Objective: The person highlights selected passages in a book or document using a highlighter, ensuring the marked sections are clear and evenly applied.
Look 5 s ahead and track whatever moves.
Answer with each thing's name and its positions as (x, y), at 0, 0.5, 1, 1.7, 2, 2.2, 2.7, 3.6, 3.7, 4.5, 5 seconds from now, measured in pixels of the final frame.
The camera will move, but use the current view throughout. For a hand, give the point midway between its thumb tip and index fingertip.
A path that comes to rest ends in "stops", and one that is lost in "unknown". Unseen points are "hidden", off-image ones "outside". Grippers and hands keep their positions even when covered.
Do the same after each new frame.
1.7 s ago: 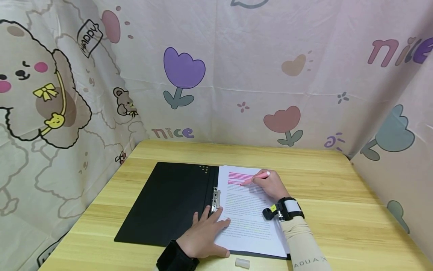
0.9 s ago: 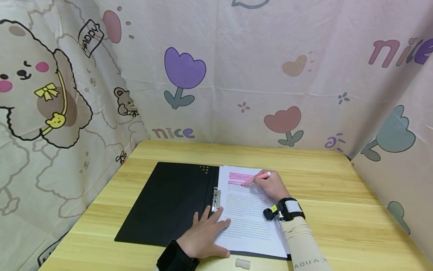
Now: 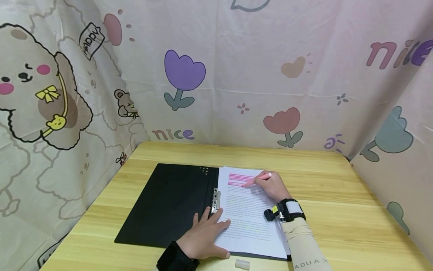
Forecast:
pink highlighter: (257, 181) (258, 181) (258, 181) (260, 181) (260, 181) (261, 181) (262, 181) (264, 181) stops
right hand: (251, 184) (252, 184) (253, 184) (254, 185) (255, 185) (255, 185) (256, 185) (259, 185) (259, 186) (262, 186) (264, 186)

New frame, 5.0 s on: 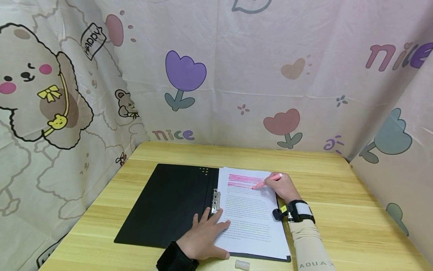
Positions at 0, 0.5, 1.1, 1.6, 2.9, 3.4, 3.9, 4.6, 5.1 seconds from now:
pink highlighter: (267, 181) (269, 182) (271, 182) (272, 182) (276, 182) (278, 183) (285, 177) (248, 177) (244, 180)
right hand: (264, 187) (265, 187) (268, 188) (269, 187) (273, 187) (275, 187) (281, 180) (243, 180) (237, 183)

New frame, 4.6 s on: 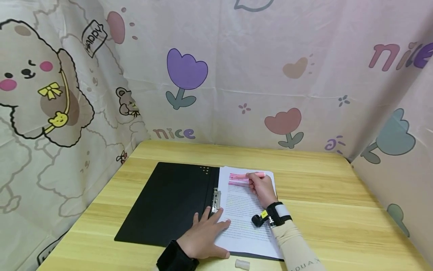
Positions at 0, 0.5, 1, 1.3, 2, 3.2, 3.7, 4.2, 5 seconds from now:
right hand: (244, 179) (238, 182) (237, 183) (237, 184) (236, 184) (238, 184) (240, 184) stops

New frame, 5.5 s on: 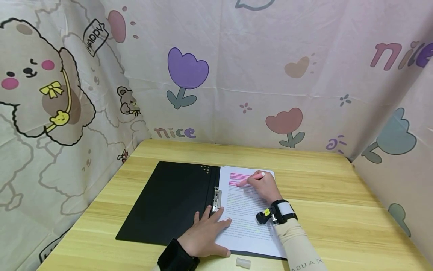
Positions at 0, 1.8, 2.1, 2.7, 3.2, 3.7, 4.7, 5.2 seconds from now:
pink highlighter: (251, 180) (257, 180) (257, 180) (258, 180) (260, 180) (261, 180) stops
right hand: (245, 184) (253, 186) (253, 184) (256, 186) (256, 186) (257, 186) stops

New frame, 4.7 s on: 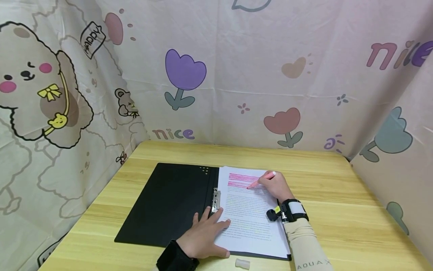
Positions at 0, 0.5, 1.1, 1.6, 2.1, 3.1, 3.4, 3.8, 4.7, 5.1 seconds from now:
pink highlighter: (261, 181) (262, 181) (264, 180) (265, 180) (266, 181) (269, 181) (269, 181) (270, 181) (273, 182) (274, 182)
right hand: (257, 185) (259, 185) (261, 186) (261, 186) (263, 186) (266, 186) (267, 186) stops

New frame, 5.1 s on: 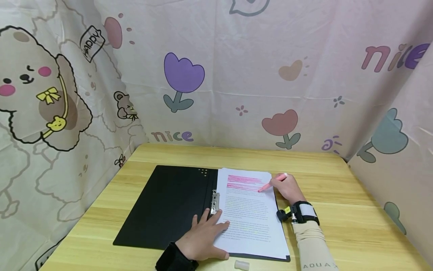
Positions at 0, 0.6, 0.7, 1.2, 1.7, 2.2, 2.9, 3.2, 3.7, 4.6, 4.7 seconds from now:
pink highlighter: (273, 183) (273, 183) (274, 183) (275, 183) (281, 178) (250, 178) (242, 183) stops
right hand: (268, 187) (271, 187) (271, 187) (273, 188) (278, 182) (245, 182) (236, 186) stops

